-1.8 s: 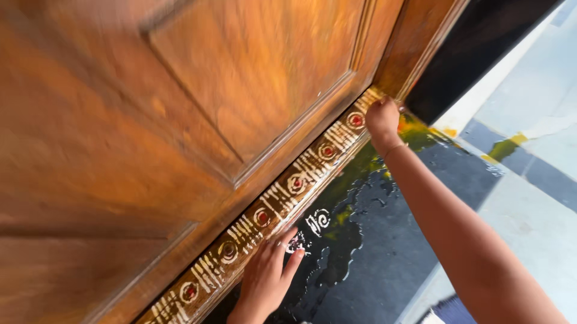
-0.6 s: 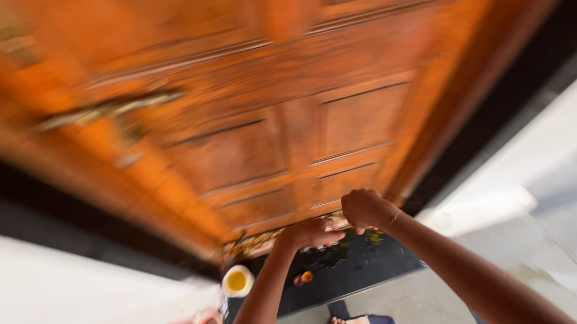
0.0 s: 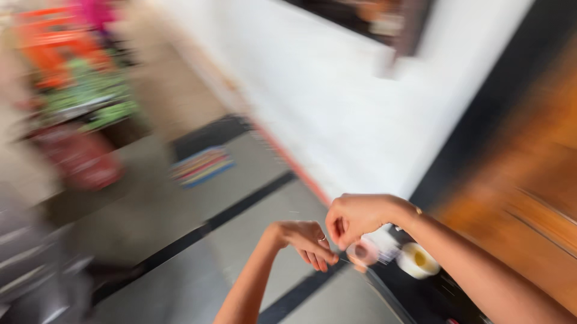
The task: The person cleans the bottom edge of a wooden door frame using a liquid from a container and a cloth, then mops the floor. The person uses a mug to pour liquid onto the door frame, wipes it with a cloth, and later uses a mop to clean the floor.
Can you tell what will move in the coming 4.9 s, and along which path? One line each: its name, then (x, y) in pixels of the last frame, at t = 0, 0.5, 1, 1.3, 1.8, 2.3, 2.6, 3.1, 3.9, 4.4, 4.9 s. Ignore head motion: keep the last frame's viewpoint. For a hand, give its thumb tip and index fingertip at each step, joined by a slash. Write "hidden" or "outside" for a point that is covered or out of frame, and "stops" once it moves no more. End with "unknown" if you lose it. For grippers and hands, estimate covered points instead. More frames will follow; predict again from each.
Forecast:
left hand: (333, 259)/(325, 260) (176, 179)/(143, 167) (157, 156)/(162, 166) (106, 152)/(110, 159) (42, 142)/(45, 153) (4, 121)/outside outside outside outside outside outside/(1, 143)
right hand: (341, 245)/(338, 240) (166, 167)/(157, 158) (156, 142)/(156, 140) (111, 139)/(108, 136) (53, 117)/(49, 117) (16, 105)/(14, 102) (2, 110)/outside (9, 115)/outside (2, 110)/outside outside outside

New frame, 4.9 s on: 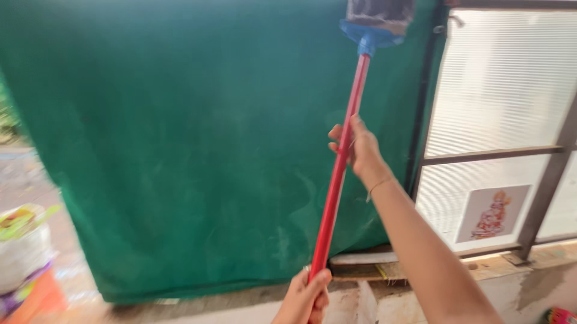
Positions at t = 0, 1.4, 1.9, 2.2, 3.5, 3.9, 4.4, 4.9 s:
red-handled string mop with blue head: (346, 144) outside outside hidden hidden hidden hidden hidden
left hand: (324, 273)/(322, 282) outside outside outside unknown
right hand: (352, 120)/(343, 126) outside outside unknown

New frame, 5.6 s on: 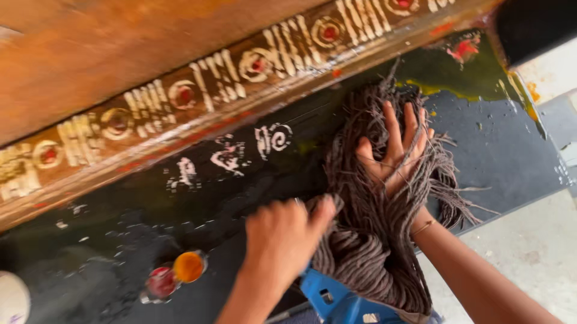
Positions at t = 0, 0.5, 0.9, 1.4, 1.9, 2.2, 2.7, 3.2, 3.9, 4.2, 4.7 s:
red-handled string mop with blue head: (370, 252) (385, 258) (405, 231) (455, 177) (478, 207) (526, 186) (519, 203) (500, 250) (361, 238) (339, 251) (302, 267)
small twin cup holder with red and yellow powder: (176, 274) (176, 274) (176, 274) (176, 274) (176, 274) (176, 274) (176, 274) (176, 274) (176, 274) (179, 307) outside
left hand: (331, 204)/(302, 227) (394, 203)/(349, 156) (436, 167)/(387, 102) (481, 113)/(459, 48) (503, 160)/(496, 97) outside outside (465, 209)/(457, 159) (198, 237)/(159, 242) (173, 279)/(148, 276) (70, 289)/(57, 286)
right hand: (363, 144)/(391, 103) (349, 153)/(356, 112) (379, 114)/(379, 64) (454, 55)/(457, 23) (483, 100)/(519, 58) (520, 83)/(533, 56) (524, 99)/(520, 100) (490, 128)/(538, 105) (332, 127)/(355, 85) (312, 138)/(340, 91) (261, 163)/(282, 111)

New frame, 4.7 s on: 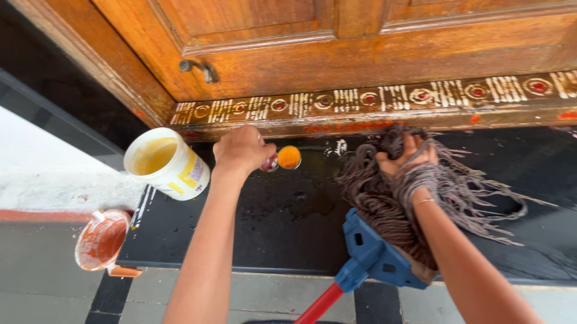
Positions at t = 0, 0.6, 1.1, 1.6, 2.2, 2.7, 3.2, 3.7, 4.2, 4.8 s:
red-handled string mop with blue head: (386, 234) (331, 240) (319, 241) (317, 252) stops
small twin cup holder with red and yellow powder: (279, 159) (263, 162) (275, 175) (280, 173) (194, 232) outside outside stops
white plastic tub with yellow label: (167, 164) (167, 164) (167, 164) (167, 164) (167, 164) (167, 164) (167, 164) (170, 159) (71, 231) outside
left hand: (272, 151)/(262, 150) (259, 142)/(250, 149) (273, 154)/(263, 154) (279, 152)/(267, 156) (193, 212)/(184, 224) outside (139, 311)/(101, 311) (187, 165)/(168, 161) (86, 240)/(64, 244) outside
right hand: (380, 157)/(408, 132) (328, 164)/(347, 136) (393, 223)/(382, 200) (393, 144)/(426, 143) (211, 194)/(223, 164) (173, 271)/(168, 249) (184, 268)/(179, 244) (191, 227)/(189, 201) (138, 251)/(134, 222) (59, 312)/(46, 279)

